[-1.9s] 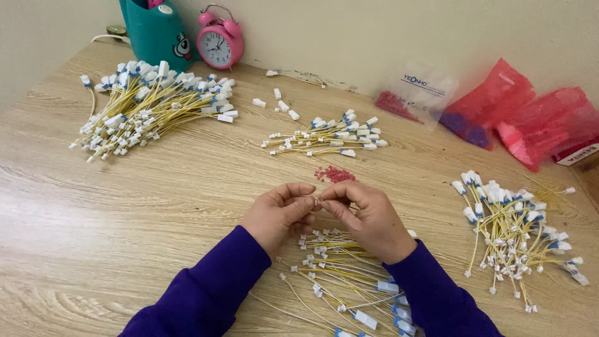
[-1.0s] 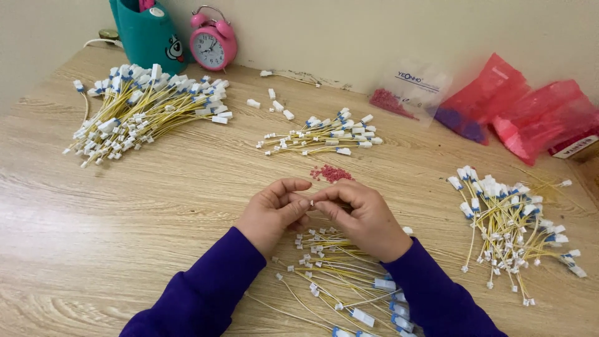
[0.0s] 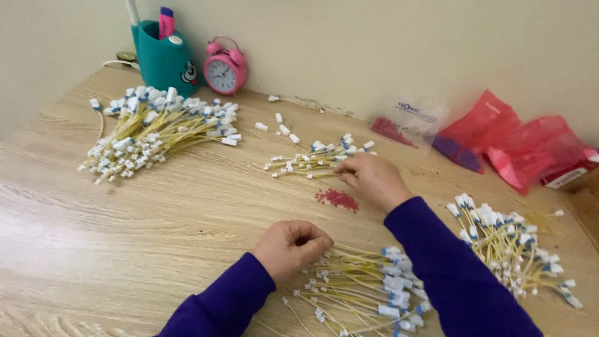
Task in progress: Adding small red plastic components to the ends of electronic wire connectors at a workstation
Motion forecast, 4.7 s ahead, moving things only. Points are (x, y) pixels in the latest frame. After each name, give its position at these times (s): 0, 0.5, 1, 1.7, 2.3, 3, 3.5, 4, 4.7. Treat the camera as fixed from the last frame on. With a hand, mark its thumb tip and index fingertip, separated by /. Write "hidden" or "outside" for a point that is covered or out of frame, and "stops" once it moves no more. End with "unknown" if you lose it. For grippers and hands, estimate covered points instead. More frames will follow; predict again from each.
yellow wire with white connectors: hidden (325, 165) (337, 219) (347, 236) (348, 236) (348, 238) (349, 236) (352, 230) (372, 234)
left hand: (329, 243)/(329, 248) (317, 230)/(319, 215) (314, 221)/(317, 217) (317, 227)/(319, 228) (316, 228)/(319, 228) (317, 229)/(320, 230) (318, 229)/(320, 230) (323, 222)/(327, 217) (332, 218)/(332, 220)
right hand: (342, 174)/(336, 175) (341, 161)/(345, 164) (336, 223)/(337, 223) (324, 204)/(323, 202) (324, 204)/(331, 208) (333, 208)/(336, 207) (327, 209)/(330, 211) (345, 212)/(339, 215) (347, 219)/(345, 217)

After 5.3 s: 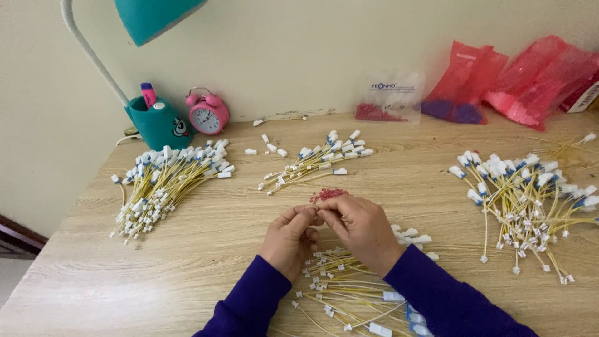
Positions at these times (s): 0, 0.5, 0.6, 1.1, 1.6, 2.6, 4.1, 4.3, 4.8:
yellow wire with white connectors: (360, 225) (361, 227) (361, 226) (362, 230) (361, 226) (360, 227) (345, 240) stops
yellow wire with white connectors: (320, 175) (320, 175) (320, 175) (320, 175) (320, 175) (320, 175) (321, 179) (325, 177) (342, 213)
left hand: (313, 211)/(314, 212) (314, 214)/(316, 216) (315, 214)/(316, 216) (320, 221)/(321, 222) (312, 211)/(316, 210) (314, 212)/(311, 209) (315, 219)/(315, 213) (316, 221)/(319, 216) (303, 218)/(308, 206)
right hand: (320, 213)/(320, 208) (322, 214)/(314, 210) (321, 216)/(313, 211) (326, 217)/(319, 214) (326, 213)/(322, 211) (319, 218)/(315, 219) (334, 178)/(335, 175) (345, 172)/(348, 172) (377, 209)/(375, 204)

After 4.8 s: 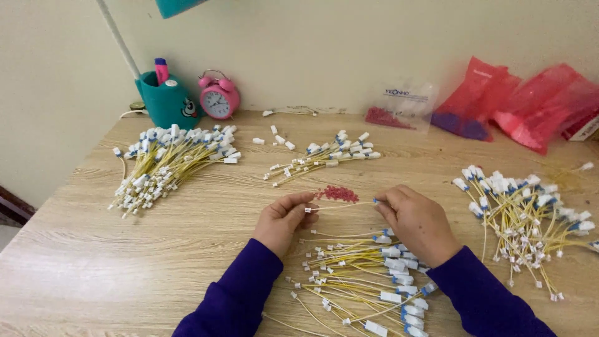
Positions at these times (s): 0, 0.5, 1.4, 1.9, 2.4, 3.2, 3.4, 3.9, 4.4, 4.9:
yellow wire with white connectors: (343, 206) (347, 232) (344, 232) (346, 232) (345, 232) (344, 233) (352, 225) stops
left hand: (304, 207)/(311, 196) (316, 213)/(317, 207) (313, 217)/(314, 212) (313, 216)/(314, 212) (313, 217)/(314, 213) (313, 216)/(314, 211) (316, 215)/(319, 208) stops
right hand: (379, 205)/(378, 201) (378, 216)/(376, 212) (349, 201)/(357, 202) (363, 200)/(362, 200) (359, 200)/(353, 199) (344, 197)/(345, 198) (323, 200)/(322, 201) (318, 205)/(315, 207) stops

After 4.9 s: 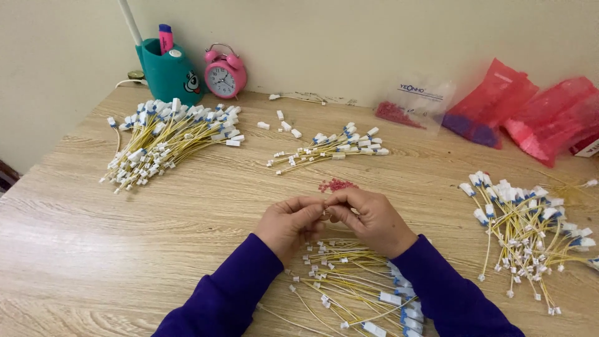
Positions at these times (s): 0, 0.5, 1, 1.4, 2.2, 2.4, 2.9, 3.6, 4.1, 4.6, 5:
yellow wire with white connectors: hidden hidden hidden hidden (335, 151) (338, 149) (344, 198) (349, 204) (355, 226) stops
left hand: (325, 209)/(325, 203) (317, 204)/(316, 193) (315, 205)/(314, 191) (322, 207)/(322, 192) (334, 226)/(336, 220) (327, 212)/(327, 199) (314, 205)/(319, 194) (312, 201)/(319, 200) (319, 205)/(318, 210) stops
right hand: (331, 205)/(325, 203) (328, 209)/(325, 206) (329, 208)/(323, 207) (328, 213)/(327, 211) (355, 156)/(360, 153) (360, 147)/(363, 152) (357, 201)/(358, 200) (359, 207)/(356, 206) (377, 205)/(367, 198) (379, 201)/(368, 201) (376, 194)/(368, 192)

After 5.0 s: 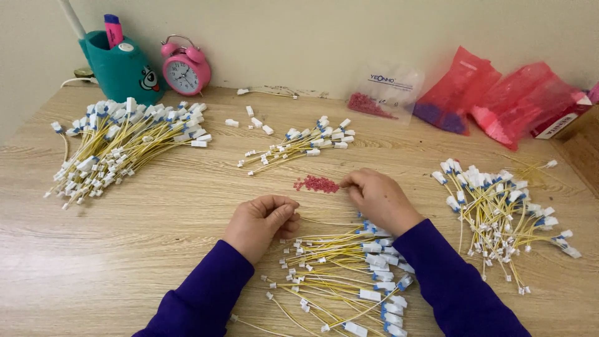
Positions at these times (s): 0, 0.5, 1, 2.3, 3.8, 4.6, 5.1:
right hand: (351, 189)/(343, 186) (352, 193)/(348, 190) (359, 188)/(350, 181) (352, 186)/(345, 185) (324, 197)/(319, 197) (305, 208)/(295, 199) (304, 212)/(294, 203)

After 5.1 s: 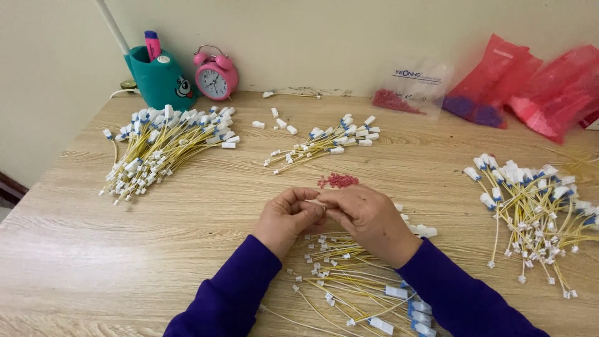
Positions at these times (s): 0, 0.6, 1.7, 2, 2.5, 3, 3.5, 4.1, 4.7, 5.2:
yellow wire with white connectors: (306, 159) (306, 159) (306, 159) (306, 159) (312, 150) (346, 194) (357, 220) stops
left hand: (322, 211)/(317, 197) (315, 207)/(314, 194) (323, 212)/(320, 193) (322, 225)/(335, 220) (314, 208)/(313, 189) (306, 202)/(312, 191) (320, 210)/(324, 205) stops
right hand: (327, 208)/(318, 199) (323, 207)/(318, 204) (330, 214)/(325, 212) (335, 161)/(329, 159) (332, 143)/(340, 150) (374, 197)/(378, 196) (376, 191)/(368, 190) (376, 192)/(363, 186) (367, 181)/(367, 179) (366, 190)/(371, 186)

